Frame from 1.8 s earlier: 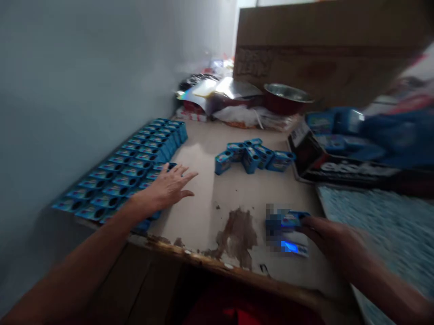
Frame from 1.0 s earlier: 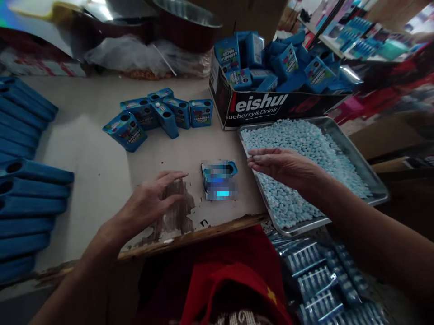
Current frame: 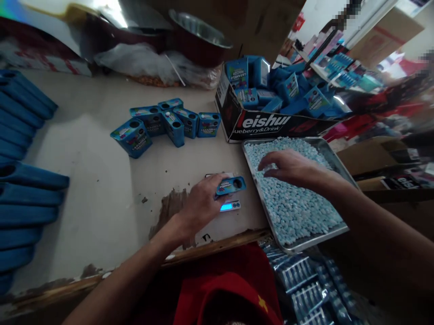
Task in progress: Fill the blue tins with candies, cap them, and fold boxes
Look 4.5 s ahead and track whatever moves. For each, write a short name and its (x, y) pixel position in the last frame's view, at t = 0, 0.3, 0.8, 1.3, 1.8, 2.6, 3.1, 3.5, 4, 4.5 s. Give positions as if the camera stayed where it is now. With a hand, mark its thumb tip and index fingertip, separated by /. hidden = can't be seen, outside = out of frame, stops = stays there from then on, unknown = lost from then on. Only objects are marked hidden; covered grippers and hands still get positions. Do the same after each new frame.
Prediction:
blue candy tin: (229, 186) (230, 175) (216, 174) (215, 179) (209, 177) outside (22, 166) stops
blue candy tin: (132, 137) (132, 137) (132, 137) (132, 137) (132, 137) (130, 139) (224, 178) (228, 182) stops
left hand: (229, 195)/(229, 177) (223, 181)/(236, 172) (213, 186)/(229, 176) (214, 181)/(218, 169) (218, 185)/(212, 171) (4, 149)/(15, 136) unknown
right hand: (261, 175)/(255, 170) (252, 164)/(243, 166) (235, 178)/(233, 174) (233, 183)/(228, 175) (234, 169)/(227, 160) (137, 134)/(135, 132) (231, 181)/(233, 184) (273, 192)/(268, 183) (278, 187)/(275, 186) (275, 183)/(271, 182)

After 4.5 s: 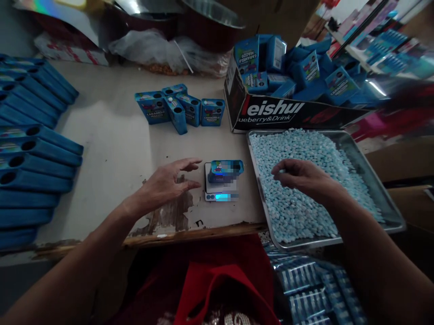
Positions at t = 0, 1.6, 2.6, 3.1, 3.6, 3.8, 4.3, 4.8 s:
blue candy tin: (226, 171) (226, 171) (62, 107) (60, 116) (58, 127) stops
blue candy tin: (176, 114) (176, 114) (172, 114) (207, 143) (228, 171) stops
left hand: (202, 184)/(202, 161) (203, 187)/(201, 163) (54, 97)/(52, 81) unknown
right hand: (276, 177)/(272, 175) (288, 186)/(281, 183) (178, 117)/(179, 116) (214, 143)/(216, 146) (270, 186)/(266, 178) (277, 195)/(269, 185) (281, 182)/(279, 182) (266, 177)/(266, 175)

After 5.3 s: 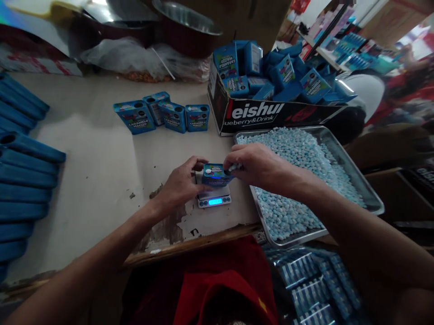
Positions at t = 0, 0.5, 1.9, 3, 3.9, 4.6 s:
blue candy tin: (216, 174) (219, 175) (219, 175) (219, 175) (222, 176) (175, 143)
left hand: (215, 188)/(209, 164) (212, 171)/(205, 165) (202, 165)/(196, 157) (195, 177)/(190, 161) (222, 184)/(223, 164) (174, 146)/(174, 133)
right hand: (234, 169)/(226, 173) (264, 169)/(261, 167) (273, 185)/(270, 183) (280, 179)/(274, 174) (263, 189)/(262, 188) (218, 129)/(213, 125)

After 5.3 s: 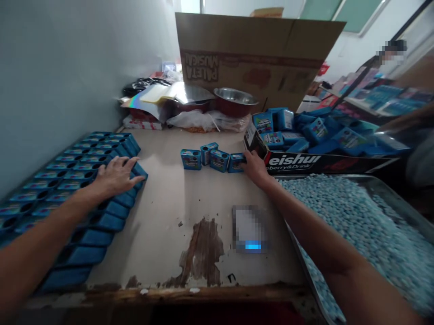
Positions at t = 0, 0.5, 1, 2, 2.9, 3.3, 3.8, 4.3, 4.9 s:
blue candy tin: (237, 162) (256, 205) (260, 218) stops
right hand: (242, 163)/(242, 157) (260, 205)/(262, 208) (311, 244)/(299, 224) (301, 222)/(300, 217) (289, 230)/(282, 225) (233, 285)/(228, 285) (248, 272)/(250, 278) (288, 266)/(278, 259) (279, 209)/(272, 212)

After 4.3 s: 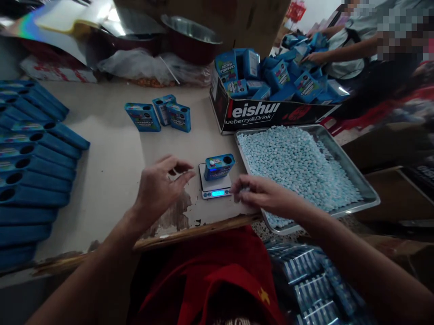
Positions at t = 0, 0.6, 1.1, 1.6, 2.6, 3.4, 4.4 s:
blue candy tin: (219, 166) (218, 167) (219, 167) (219, 167) (71, 80) (53, 130) (65, 126)
blue candy tin: (178, 116) (178, 116) (178, 116) (178, 116) (176, 117) (221, 168) (219, 167)
left hand: (196, 173)/(193, 169) (222, 156)/(223, 151) (190, 155)/(188, 154) (204, 156)/(199, 147) (80, 84)/(73, 67) (66, 119)/(59, 110) (178, 164)/(177, 154)
right hand: (239, 198)/(232, 195) (235, 153)/(228, 156) (236, 153)/(228, 156) (239, 151)/(239, 150) (185, 119)/(185, 113) (225, 172)/(226, 174) (271, 171)/(272, 170)

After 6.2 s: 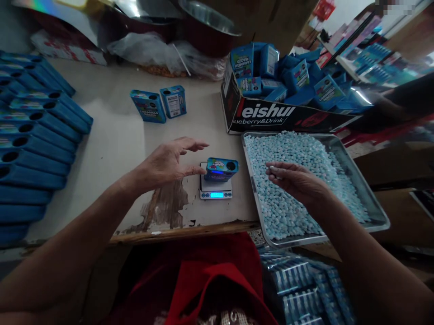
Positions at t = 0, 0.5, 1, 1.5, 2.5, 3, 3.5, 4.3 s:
blue candy tin: (222, 169) (222, 170) (222, 169) (241, 162) (45, 78) hidden hidden (77, 95)
blue candy tin: (148, 106) (148, 106) (148, 106) (148, 106) (159, 116) (221, 167) stops
left hand: (206, 170)/(207, 146) (219, 179)/(221, 150) (226, 177)/(226, 162) (230, 163)/(245, 154) (67, 80)/(65, 76) unknown
right hand: (272, 171)/(269, 166) (270, 164)/(266, 159) (275, 164)/(271, 159) (251, 164)/(243, 163) (157, 107)/(163, 112) (223, 171)/(227, 175) (271, 191)/(265, 182) (277, 180)/(274, 177)

